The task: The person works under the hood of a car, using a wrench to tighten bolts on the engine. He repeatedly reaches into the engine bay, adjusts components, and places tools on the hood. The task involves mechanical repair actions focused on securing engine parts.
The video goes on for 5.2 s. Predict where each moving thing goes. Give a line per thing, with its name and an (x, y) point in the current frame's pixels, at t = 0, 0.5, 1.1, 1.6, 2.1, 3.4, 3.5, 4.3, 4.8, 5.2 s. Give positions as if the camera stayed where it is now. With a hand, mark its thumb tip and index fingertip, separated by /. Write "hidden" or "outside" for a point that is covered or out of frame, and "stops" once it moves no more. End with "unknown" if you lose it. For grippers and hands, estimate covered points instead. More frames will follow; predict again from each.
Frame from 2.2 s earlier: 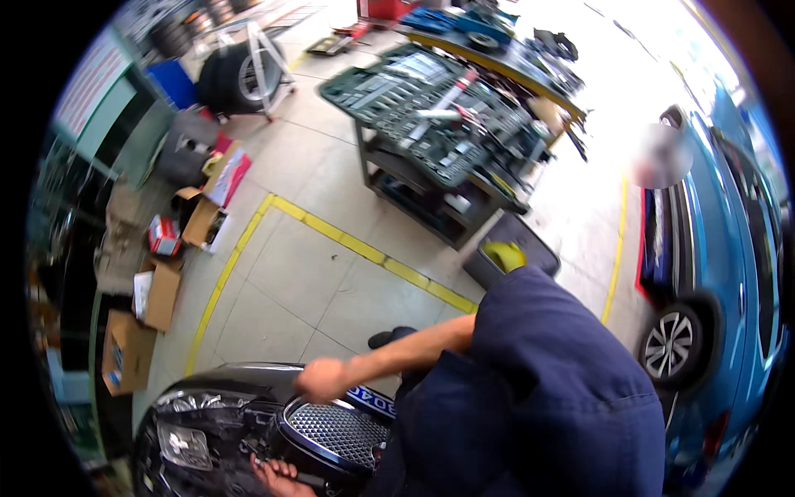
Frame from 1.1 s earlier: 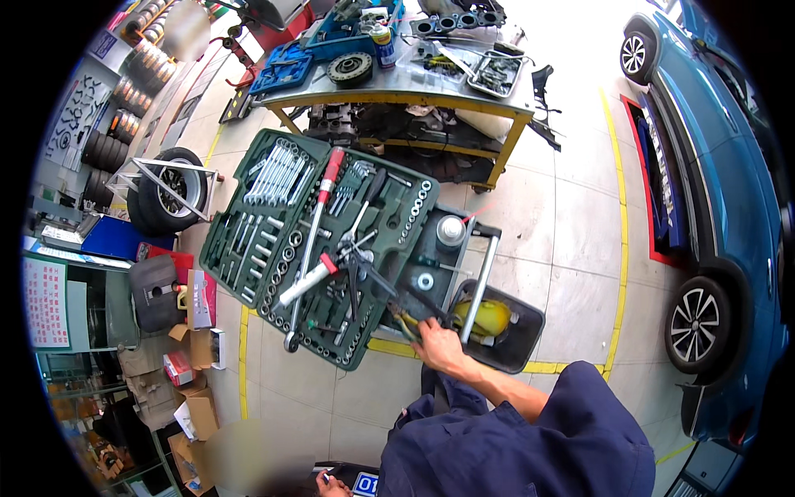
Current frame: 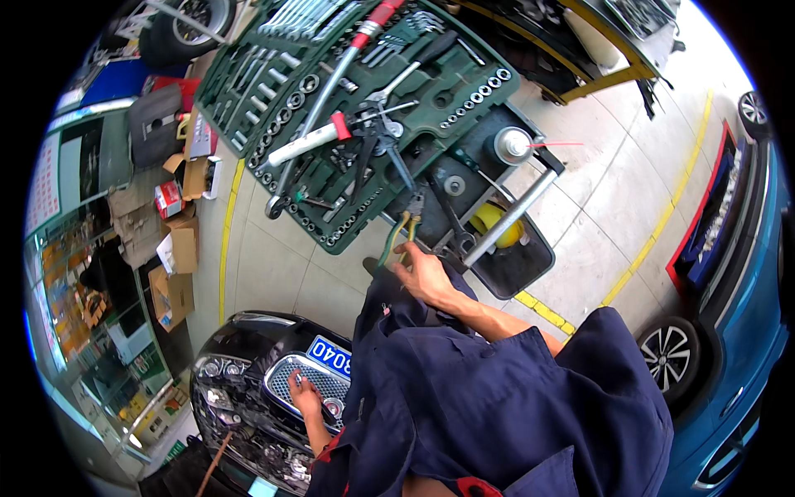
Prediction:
ratchet wrench with black handle: (298, 381) (332, 392) (380, 402) (417, 407) (437, 390) (436, 399) (433, 401) (281, 437) (320, 451) (344, 459)
small metal socket: hidden (414, 243) (385, 207) (330, 200) (276, 305) (222, 378) (222, 378) (273, 432) (286, 441) (328, 457)
left hand: (304, 378)/(300, 370) (335, 388)/(333, 383) (350, 393)/(357, 389) (398, 396)/(405, 395) (413, 383)/(423, 380) (431, 404)/(434, 397) (429, 406)/(432, 399) (279, 436)/(278, 434) (292, 444)/(289, 445) (329, 457)/(330, 454)
right hand: (397, 267)/(402, 255) (416, 257)/(418, 245) (378, 213)/(379, 205) (332, 208)/(332, 205) (275, 312)/(274, 305) (226, 378)/(222, 378) (226, 378)/(222, 379) (270, 431)/(271, 430) (284, 441)/(286, 438) (279, 441)/(282, 439)

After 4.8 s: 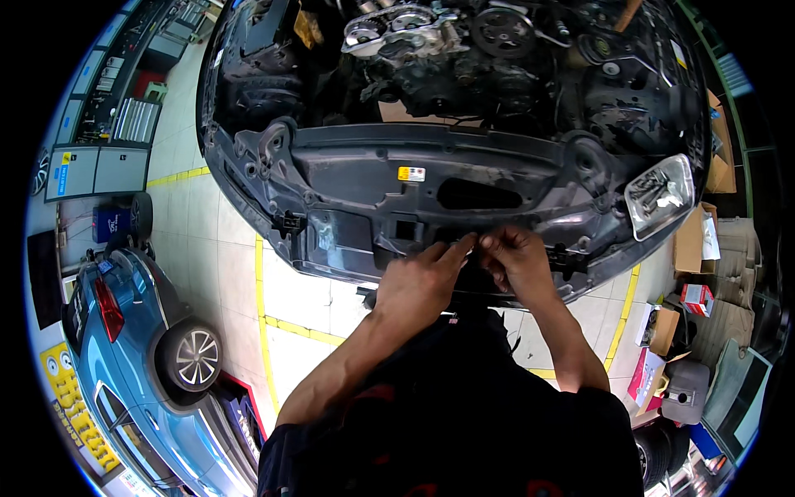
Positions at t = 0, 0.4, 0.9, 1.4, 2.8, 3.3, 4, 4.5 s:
ratchet wrench with black handle: (383, 171) (332, 117) hidden hidden (426, 129) (424, 132) (426, 132) (431, 133)
small metal socket: (478, 242) (365, 85) hidden hidden hidden hidden hidden hidden
left hand: (455, 263)/(466, 238) (362, 89)/(367, 95) (419, 116)/(420, 116) (425, 110)/(433, 113) (445, 123)/(448, 124) (432, 135)/(428, 138) (431, 140)/(427, 144) (433, 136)/(434, 134)
right hand: (484, 235)/(482, 245) (503, 145)/(498, 138) (510, 111)/(510, 106) (517, 114)/(520, 115) (420, 144)/(425, 146) (413, 142)/(414, 145) (414, 147)/(418, 151) (418, 148)/(423, 152)

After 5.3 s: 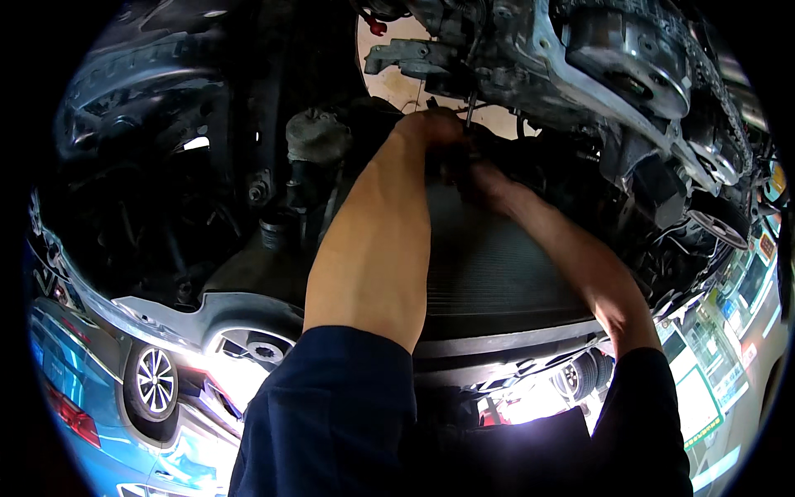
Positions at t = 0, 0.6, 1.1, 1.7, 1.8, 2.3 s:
left hand: (475, 146)/(451, 148) (479, 148)/(457, 143) (476, 140)/(454, 136) (475, 135)/(459, 136) (475, 135)/(458, 137) (486, 136)/(466, 142)

